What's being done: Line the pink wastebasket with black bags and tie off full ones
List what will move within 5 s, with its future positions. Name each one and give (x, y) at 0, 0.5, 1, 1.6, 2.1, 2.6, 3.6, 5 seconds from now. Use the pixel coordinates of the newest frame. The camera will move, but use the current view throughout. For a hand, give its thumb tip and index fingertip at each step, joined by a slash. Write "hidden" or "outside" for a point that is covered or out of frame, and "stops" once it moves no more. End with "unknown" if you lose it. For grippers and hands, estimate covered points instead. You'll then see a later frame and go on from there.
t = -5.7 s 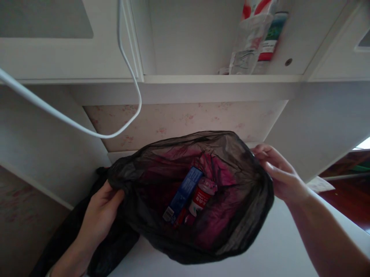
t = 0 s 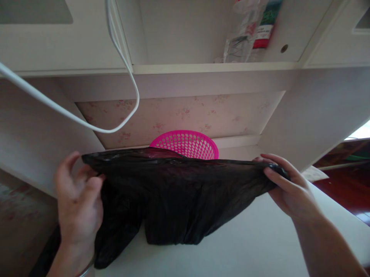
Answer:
black bag filled with trash: (180, 196) (181, 198) (179, 192) (180, 196) (179, 200) (181, 204) (181, 231) (184, 237)
left hand: (90, 173)/(81, 154) (100, 155)/(89, 147) (84, 152)/(71, 146) (105, 167)/(104, 162) (122, 190)/(121, 172) (126, 183)/(129, 184) (186, 198)/(182, 207) (198, 214)/(203, 219)
right hand: (265, 167)/(264, 158) (274, 196)/(253, 192) unknown

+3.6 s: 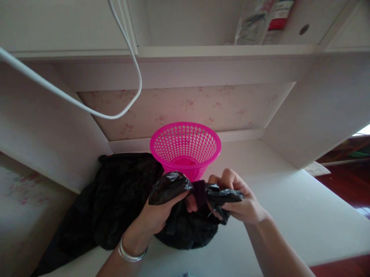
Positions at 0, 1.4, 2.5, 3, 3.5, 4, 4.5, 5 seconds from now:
black bag filled with trash: (188, 218) (190, 223) (189, 225) (191, 224) (193, 221) (190, 219) (184, 216) (184, 218)
left hand: (192, 187)/(188, 195) (203, 202)/(208, 207) (191, 203)/(196, 205) (193, 213)/(214, 213) (189, 211)/(208, 210) (177, 203)/(189, 205) (158, 208)/(162, 210) (178, 208)/(184, 194)
right hand: (222, 204)/(225, 196) (207, 209)/(196, 198) (199, 206)/(198, 197) (209, 205)/(207, 204) (210, 208)/(204, 194) (217, 184)/(216, 178) (225, 181)/(227, 178) (196, 201)/(198, 196)

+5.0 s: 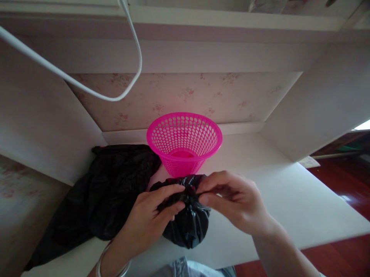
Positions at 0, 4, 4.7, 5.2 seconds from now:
black bag filled with trash: (185, 214) (272, 159) stops
empty black trash bag: (101, 196) (137, 206) (153, 188) (164, 74)
right hand: (199, 197)/(202, 192) (161, 209)/(160, 198) (135, 235)/(134, 219) (197, 108)/(199, 92)

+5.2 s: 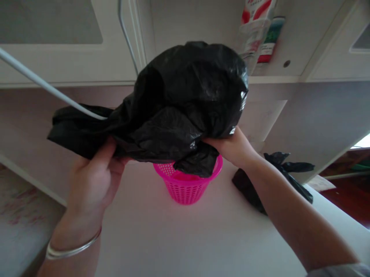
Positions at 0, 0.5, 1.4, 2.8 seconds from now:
empty black trash bag: (171, 112) (184, 150) (187, 170) (196, 205)
pink plastic wastebasket: (187, 182) (187, 182) (187, 182) (186, 152)
left hand: (120, 136)/(115, 118) (152, 156)/(152, 148) (148, 193)/(152, 192) (145, 184)/(146, 183)
right hand: (197, 138)/(198, 125) (215, 142)/(210, 135) (234, 173)/(226, 164) (232, 172)/(225, 171)

